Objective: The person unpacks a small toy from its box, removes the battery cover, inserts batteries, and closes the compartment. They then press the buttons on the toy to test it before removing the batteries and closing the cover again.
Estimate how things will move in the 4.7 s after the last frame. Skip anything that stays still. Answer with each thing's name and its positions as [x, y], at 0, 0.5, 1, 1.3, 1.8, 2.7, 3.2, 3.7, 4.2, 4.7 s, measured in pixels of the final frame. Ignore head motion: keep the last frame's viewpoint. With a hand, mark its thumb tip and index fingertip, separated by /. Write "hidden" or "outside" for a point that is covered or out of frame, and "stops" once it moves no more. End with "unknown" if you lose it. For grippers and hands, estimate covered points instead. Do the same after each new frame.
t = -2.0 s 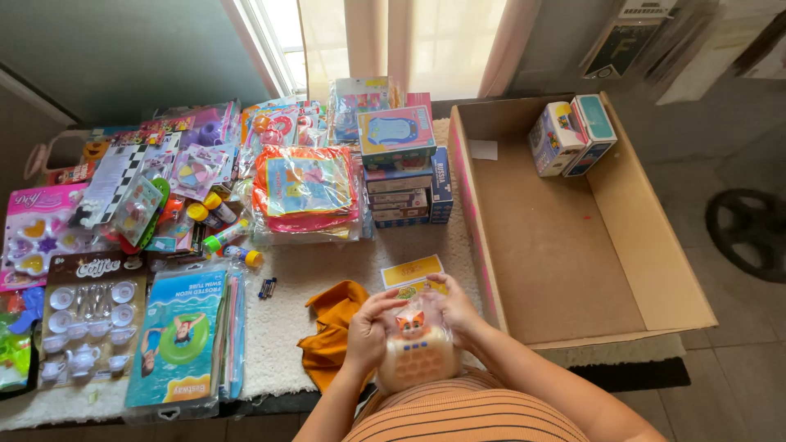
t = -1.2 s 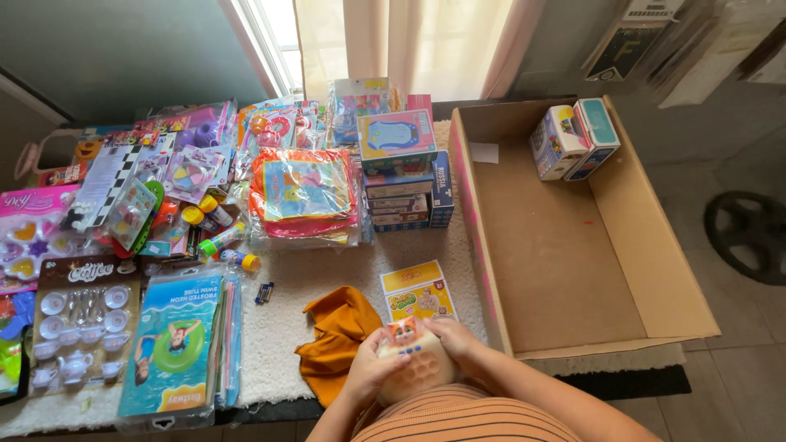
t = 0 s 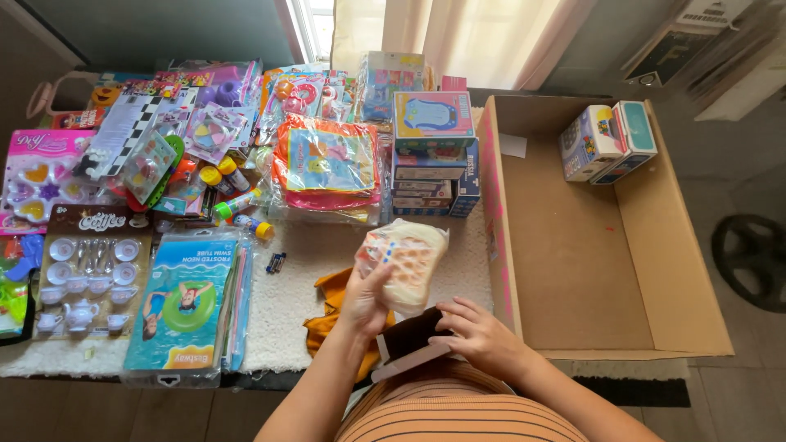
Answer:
cream fox push toy in plastic bag: [404, 264] [419, 318] [433, 327] [439, 332] [446, 339] [450, 340] hidden hidden hidden hidden
yellow toy box: [415, 340] [437, 348] [442, 350] [444, 354] [444, 358] [456, 352] [449, 338] [448, 342] [446, 338] [440, 327]
left hand: [393, 267]/[380, 244] [409, 340]/[394, 312] [407, 352]/[416, 328] [419, 352]/[415, 338] [444, 342]/[419, 342] [435, 335]/[447, 322] [418, 329]/[417, 311] [417, 327]/[420, 324] [416, 324]/[417, 323] [428, 351]/[428, 310]
right hand: [447, 339]/[433, 340] [470, 333]/[468, 333] [473, 336]/[471, 333] [477, 339]/[469, 338] [481, 344]/[471, 345] [491, 368]/[466, 333] [476, 334]/[468, 319] [473, 321]/[462, 324] [472, 319]/[466, 319] [461, 305]/[453, 304]

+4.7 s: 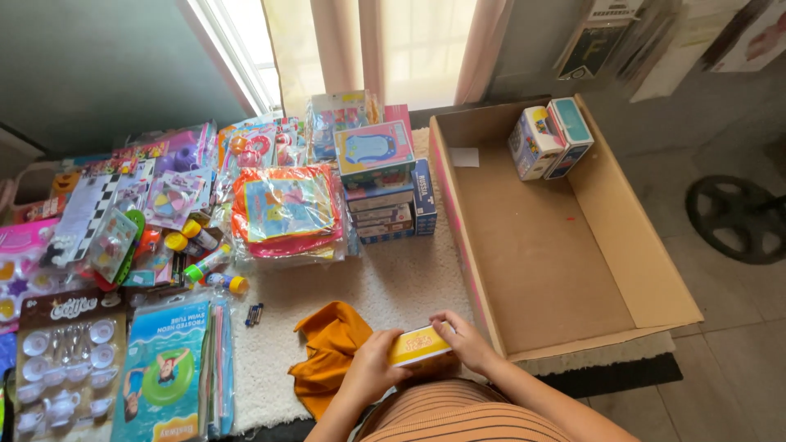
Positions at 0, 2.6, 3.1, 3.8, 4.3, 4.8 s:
yellow toy box: [421, 347] [385, 107] stops
pink Quick Push window box: hidden [532, 135] [531, 145] [422, 339] [398, 323] [392, 325]
right hand: [435, 323]/[430, 322] [536, 133]/[551, 126] [531, 149]/[557, 138] [473, 340]/[447, 289] [449, 289]/[440, 289] [411, 274]/[417, 276]

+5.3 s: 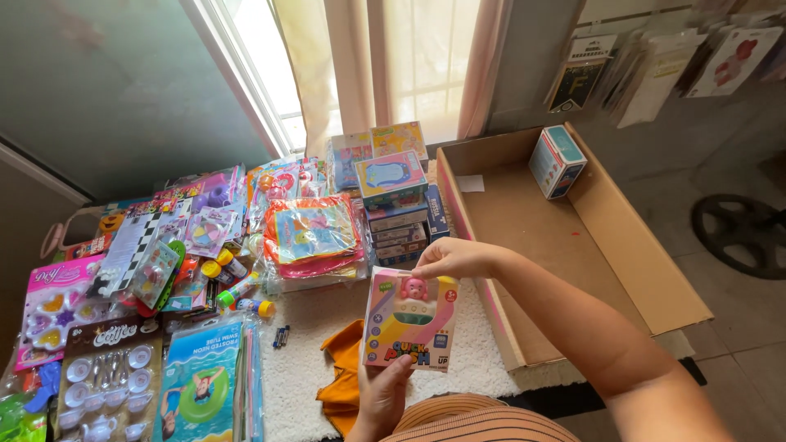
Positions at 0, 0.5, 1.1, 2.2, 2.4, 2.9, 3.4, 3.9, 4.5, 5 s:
pink Quick Push window box: [410, 320] [419, 324] [428, 334] [422, 327] [425, 336] [422, 334] [450, 350] [448, 345] [392, 332] [389, 316]
white push toy with pink character head: [414, 308] [418, 310] [430, 322] hidden hidden hidden [453, 351] [445, 346] [449, 305] [457, 313]
left hand: [408, 356]/[387, 327] [412, 361]/[385, 336] [423, 370]/[400, 342] [433, 370]/[389, 346] [431, 373]/[396, 345] [426, 370]/[391, 346] [410, 367]/[399, 339] [394, 349]/[399, 338] [342, 345]/[353, 336] [369, 342]/[357, 339]
right hand: [412, 274]/[419, 286] [412, 280]/[436, 296] [469, 324]/[443, 304] [472, 301]/[467, 264] [479, 269]/[442, 254] [488, 278]/[485, 295] [466, 335]/[462, 324] [462, 352]/[464, 339] [481, 310]/[472, 281] [495, 311]/[478, 277]

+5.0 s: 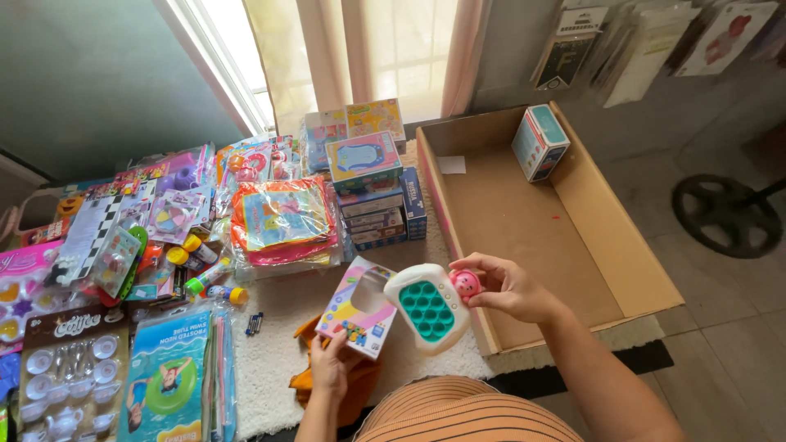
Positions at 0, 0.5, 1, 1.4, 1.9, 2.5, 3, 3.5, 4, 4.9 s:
pink Quick Push window box: [362, 307] [384, 297] stops
white push toy with pink character head: [429, 307] [418, 344] [404, 326] [423, 325] [433, 342] [437, 338] [431, 336] [419, 343] [410, 341] [378, 334]
cream battery cover: hidden hidden [391, 315] [416, 317] [424, 348] [416, 420] [324, 335] [283, 373] [281, 382] [281, 382]
left hand: [343, 331]/[332, 327] [354, 342]/[388, 314] [417, 353]/[380, 319] [445, 388]/[418, 347] [417, 340]/[414, 338] [408, 426]/[400, 418] [324, 343]/[321, 336] [285, 374]/[271, 361] [385, 352]/[388, 350] [387, 316]/[396, 309]
right hand: [467, 305]/[451, 269] [454, 325]/[420, 301] [448, 287]/[402, 274] [464, 274]/[398, 279] [454, 281]/[393, 329] [464, 277]/[396, 299] [464, 283]/[388, 296] [449, 295]/[379, 299] [427, 303]/[385, 297] [368, 354]/[340, 322]

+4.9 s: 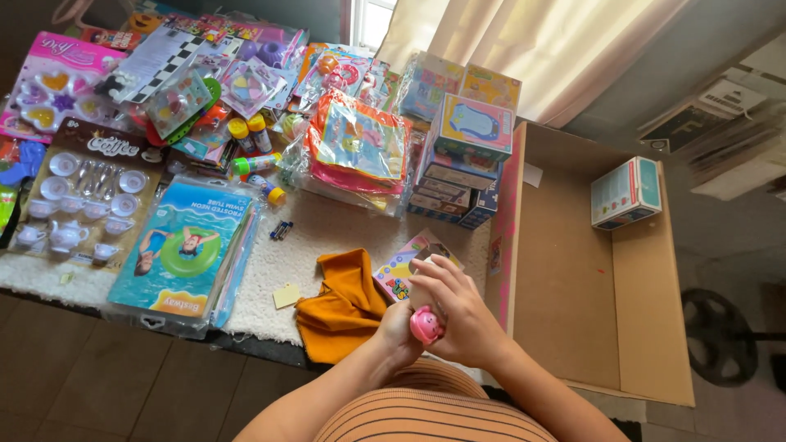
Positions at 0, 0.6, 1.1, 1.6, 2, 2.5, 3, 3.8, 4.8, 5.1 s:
white push toy with pink character head: [425, 307] [431, 323] [478, 305] [474, 348] [480, 353] [487, 354] [484, 349] [468, 325] [453, 337] [444, 336]
small blue and black battery: [286, 232] [286, 232] [286, 232] [286, 232] [286, 232] [286, 232] [286, 232] [286, 232] [292, 231] [352, 229]
left hand: [430, 292]/[441, 290] [427, 300]/[443, 301] [448, 335]/[445, 343] [495, 371]/[491, 374] [496, 376]/[491, 381] [503, 380]/[502, 382] [485, 362]/[476, 372] [417, 309]/[414, 313] [284, 239]/[276, 233] [349, 244]/[350, 223]
right hand: [420, 324]/[408, 282] [437, 372]/[417, 280] [520, 296]/[458, 260] [508, 327]/[444, 320] [514, 331]/[441, 308] [521, 335]/[447, 307] [518, 339]/[453, 299] [503, 312]/[448, 281] [487, 313]/[433, 307] [474, 314]/[426, 312]

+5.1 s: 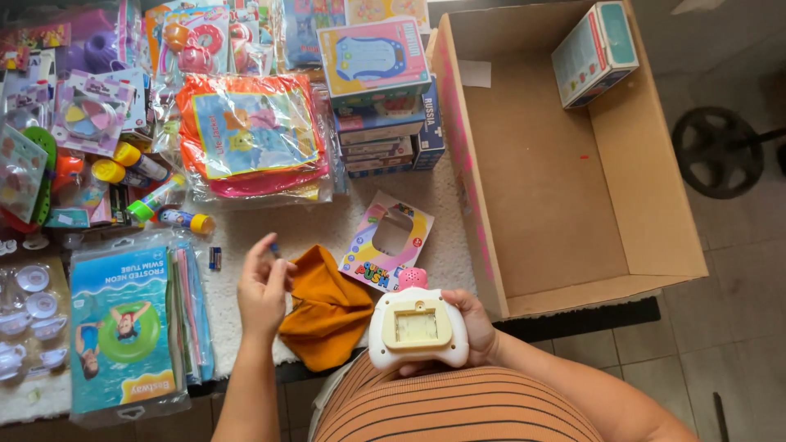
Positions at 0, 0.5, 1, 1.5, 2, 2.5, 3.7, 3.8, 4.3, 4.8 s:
white push toy with pink character head: [418, 328] [414, 330] [419, 337] [424, 337] [422, 328] [423, 340] [416, 344] [420, 344] [426, 366] [425, 363]
small blue and black battery: [274, 250] [388, 324] [413, 336] [429, 347] [419, 320] [423, 333] [415, 340] [418, 341] [424, 363] [422, 359]
small blue and black battery: [217, 259] [217, 259] [217, 259] [217, 259] [217, 259] [218, 262] [345, 313] [352, 319] [382, 354] [384, 360]
left hand: [282, 262]/[275, 237] [381, 332]/[382, 318] [398, 335]/[396, 341] [410, 351]/[419, 338] [375, 386]/[393, 358] [230, 282]/[230, 271] [344, 314]/[340, 297] [352, 323]/[351, 303] [382, 359]/[375, 334] [383, 364]/[376, 342]
right hand: [443, 294]/[393, 305] [436, 299]/[390, 309] [437, 309]/[402, 313] [444, 311]/[405, 307] [455, 304]/[398, 300] [449, 311]/[401, 309] [442, 315]/[394, 311] [446, 316]/[400, 323] [452, 337]/[396, 331] [450, 333]/[398, 337]

